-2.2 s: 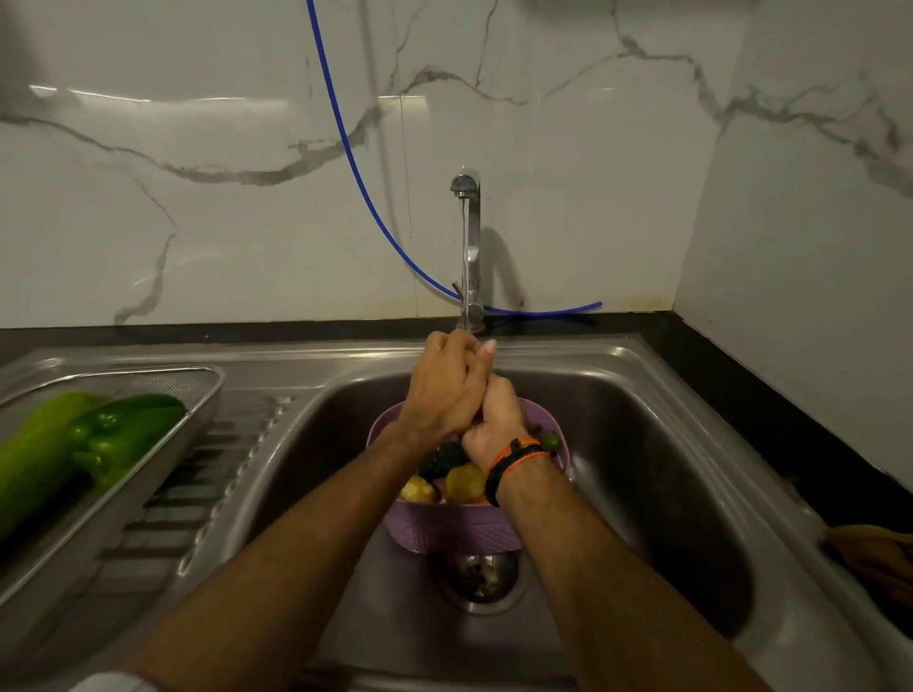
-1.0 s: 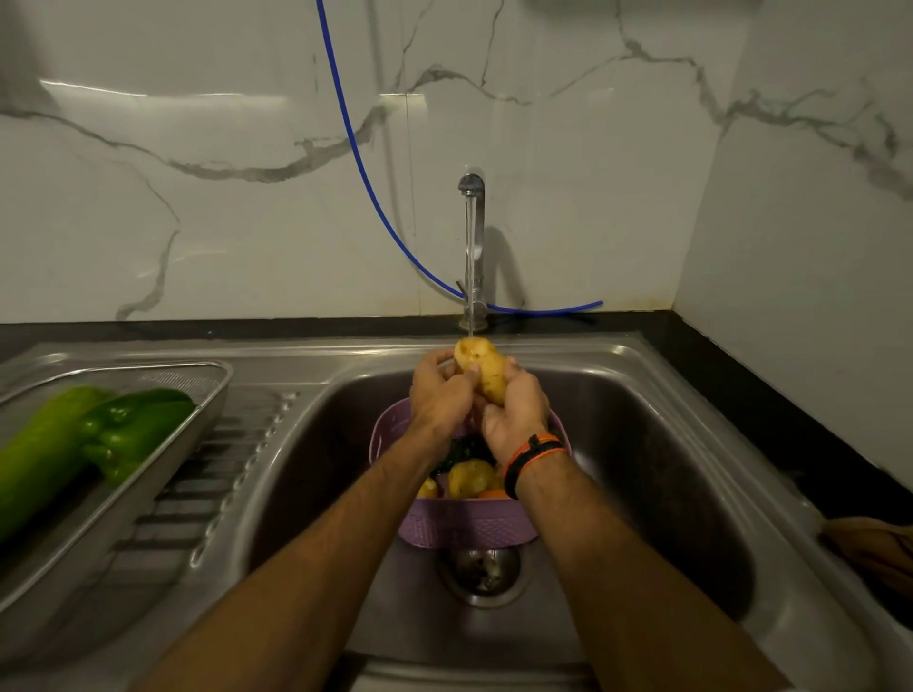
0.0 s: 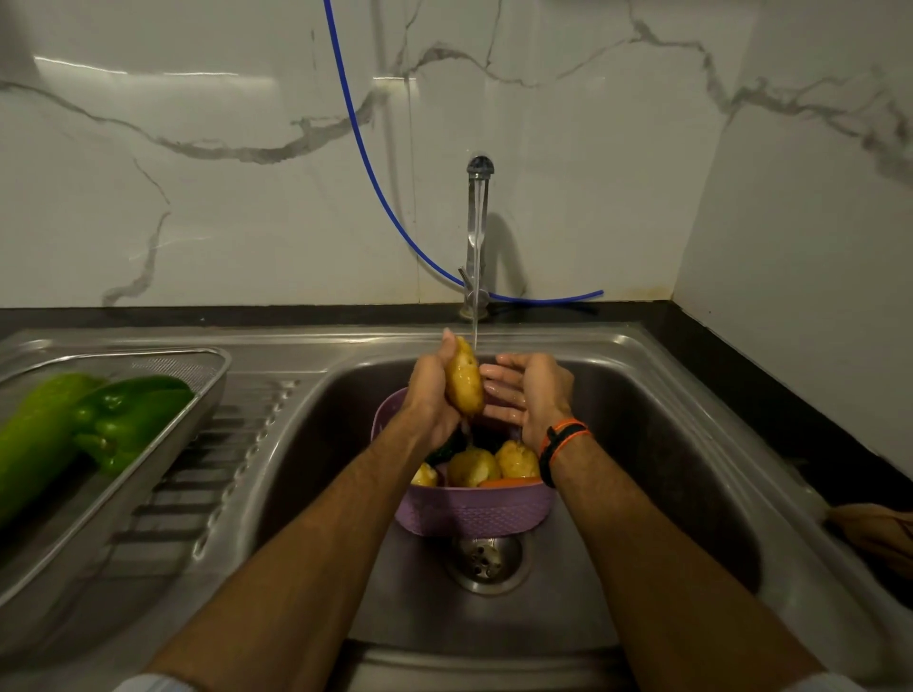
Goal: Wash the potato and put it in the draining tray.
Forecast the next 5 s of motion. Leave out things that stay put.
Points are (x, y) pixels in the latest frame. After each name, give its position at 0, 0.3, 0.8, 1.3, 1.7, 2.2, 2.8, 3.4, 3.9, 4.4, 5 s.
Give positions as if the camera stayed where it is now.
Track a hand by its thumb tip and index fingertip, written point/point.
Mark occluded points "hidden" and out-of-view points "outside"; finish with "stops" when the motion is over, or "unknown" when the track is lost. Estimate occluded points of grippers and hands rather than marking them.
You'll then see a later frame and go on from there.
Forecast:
large yellow potato: (464, 377) (459, 369) (473, 380) (375, 377) (360, 379) (350, 354) (248, 356) (30, 531) (72, 509) stops
left hand: (452, 335)/(482, 358) (442, 330)/(481, 356) (479, 338)/(489, 355) (392, 393)/(383, 366) (373, 402)/(362, 369) (367, 373)/(350, 335) (283, 389)/(253, 331) (99, 489)/(50, 432) (59, 519)/(55, 470) (350, 422)/(335, 381) (482, 464)/(472, 446)
right hand: (513, 363)/(494, 360) (521, 360)/(503, 354) (525, 361)/(512, 358) (430, 442)/(426, 437) (406, 484)/(419, 480) (396, 493)/(414, 481) (335, 441)/(338, 416) (120, 507)/(134, 418) (151, 488)/(147, 429) (433, 435)/(440, 396) (502, 460)/(501, 445)

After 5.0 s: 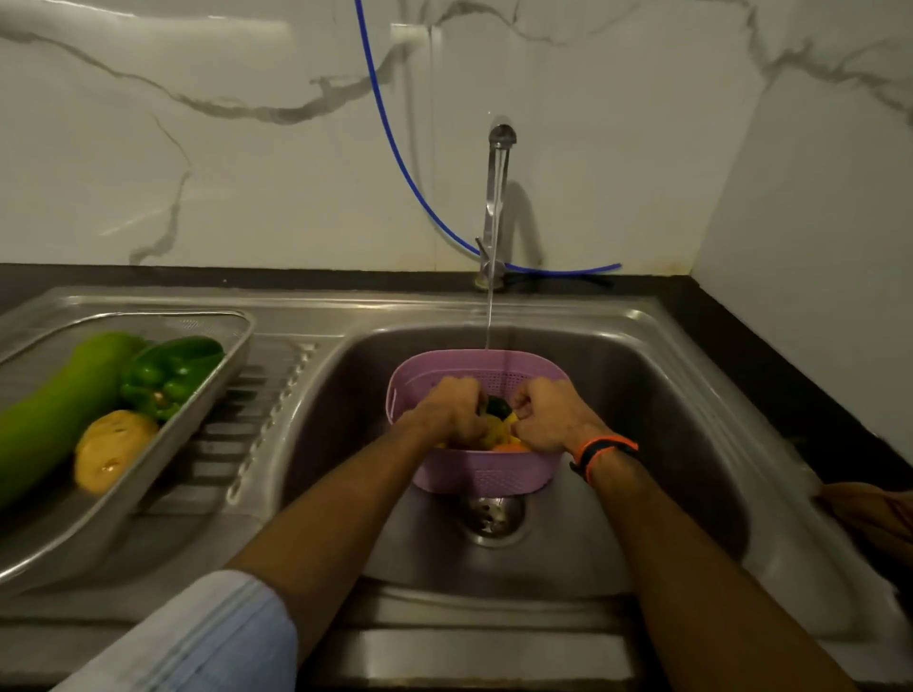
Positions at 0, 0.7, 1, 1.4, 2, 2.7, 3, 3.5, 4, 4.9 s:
smaller yellow potato: (488, 431) (478, 409) (474, 399) (479, 368) (479, 348) (486, 345) (481, 346) (490, 334) (477, 336) (473, 335)
left hand: (492, 430)/(482, 412) (495, 448)/(507, 409) (467, 429)/(476, 369) (486, 374)/(476, 353) (460, 330)/(498, 350) (476, 335)/(490, 329) (476, 340)/(485, 325) (475, 327)/(490, 333) (473, 332)/(482, 320) (471, 333)/(477, 322)
right hand: (511, 427)/(510, 412) (510, 428)/(512, 417) (508, 431)/(513, 421) (499, 427)/(507, 403) (461, 375)/(477, 318) (467, 358)/(484, 307) (469, 359)/(479, 315) (464, 353)/(496, 294) (470, 359)/(484, 294) (475, 343)/(473, 314)

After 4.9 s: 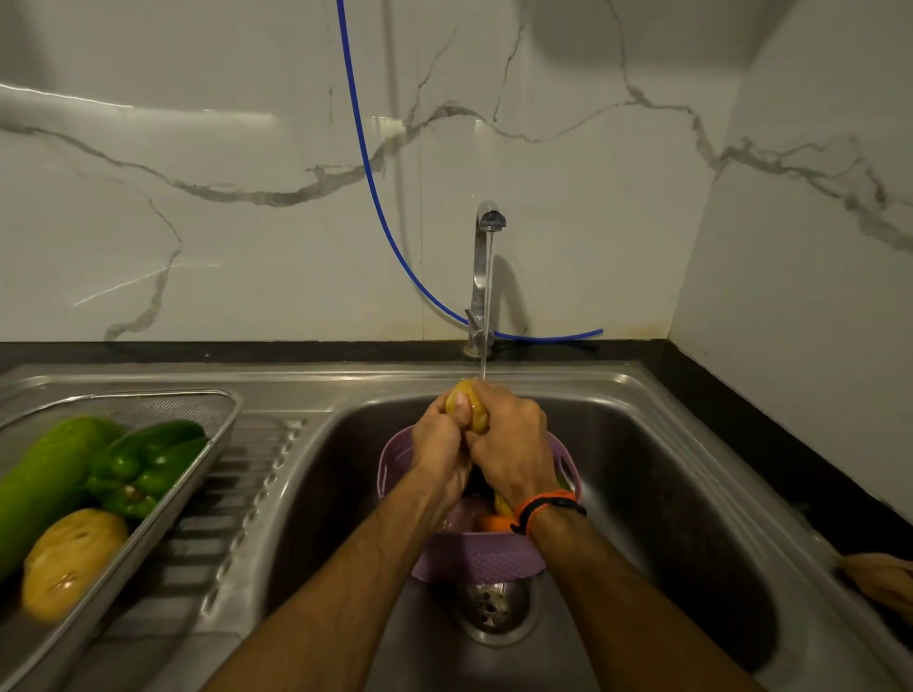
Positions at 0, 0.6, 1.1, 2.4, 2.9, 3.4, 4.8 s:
right hand: (471, 416)/(467, 385) (466, 421)/(474, 382) (470, 422)/(477, 374) (460, 427)/(470, 386) (455, 433)/(466, 388) (451, 432)/(468, 383) (460, 425)/(467, 387)

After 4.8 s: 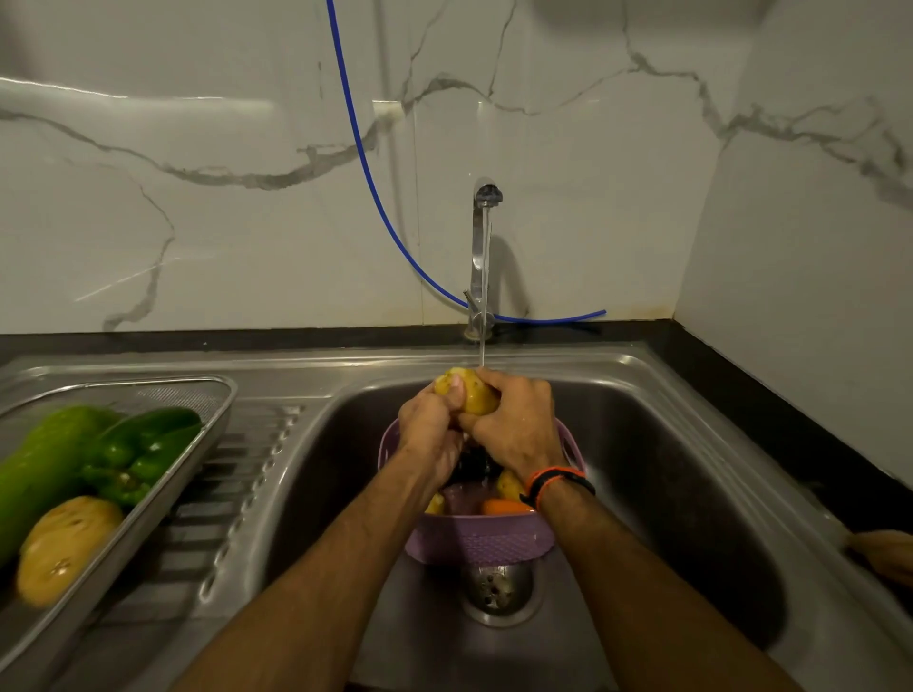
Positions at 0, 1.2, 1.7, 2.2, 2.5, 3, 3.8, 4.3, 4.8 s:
left hand: (461, 385)/(467, 382) (464, 392)/(464, 377) (468, 392)/(464, 376) (461, 388)/(464, 381) (476, 398)/(477, 383) (471, 390)/(470, 376) (467, 386)/(470, 377) (459, 384)/(466, 378) (458, 382)/(464, 377)
right hand: (459, 408)/(466, 371) (458, 406)/(461, 369) (459, 413)/(462, 372) (463, 420)/(477, 362) (470, 427)/(472, 380) (466, 414)/(469, 367) (461, 409)/(463, 369) stops

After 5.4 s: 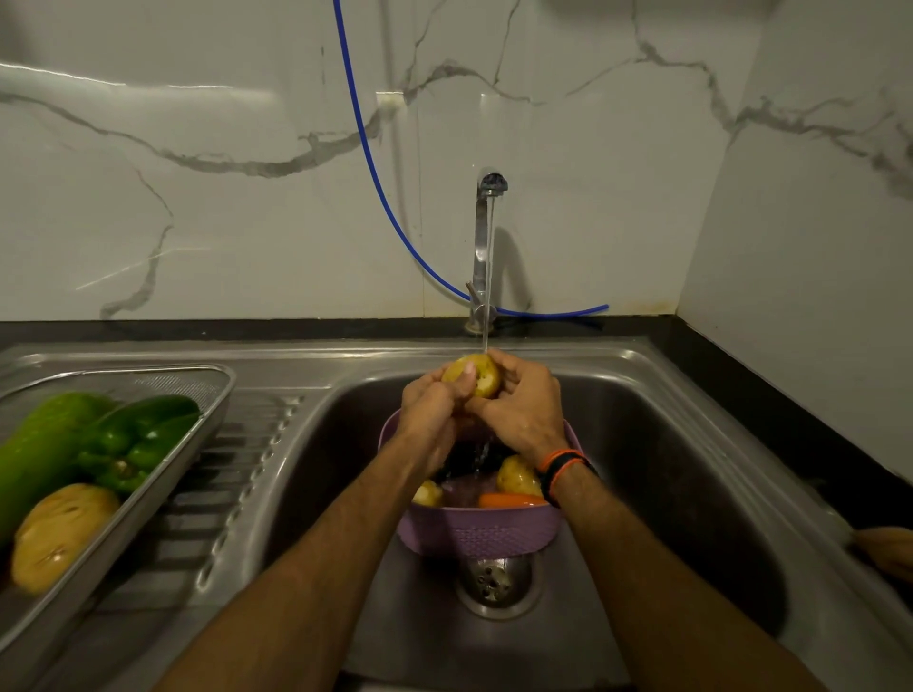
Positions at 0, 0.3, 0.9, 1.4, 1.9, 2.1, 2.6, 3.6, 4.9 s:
smaller yellow potato: (474, 377) (473, 380) (476, 386) (469, 385) (475, 395) (470, 392) (469, 388) (465, 393) (457, 375)
left hand: (472, 373)/(476, 371) (472, 378)/(479, 378) (466, 370)/(479, 383) (461, 367)/(479, 380) (453, 362)/(473, 380) (460, 381)/(470, 376) (460, 376)/(473, 378) (466, 384)/(475, 378) (475, 384)/(473, 363)
right hand: (459, 400)/(481, 352) (463, 415)/(476, 351) (462, 414)/(477, 345) (462, 402)/(476, 352) (470, 401)/(483, 359) (471, 388)/(481, 354) (470, 390)/(479, 346) (476, 369)/(478, 355) (478, 342)/(463, 350)

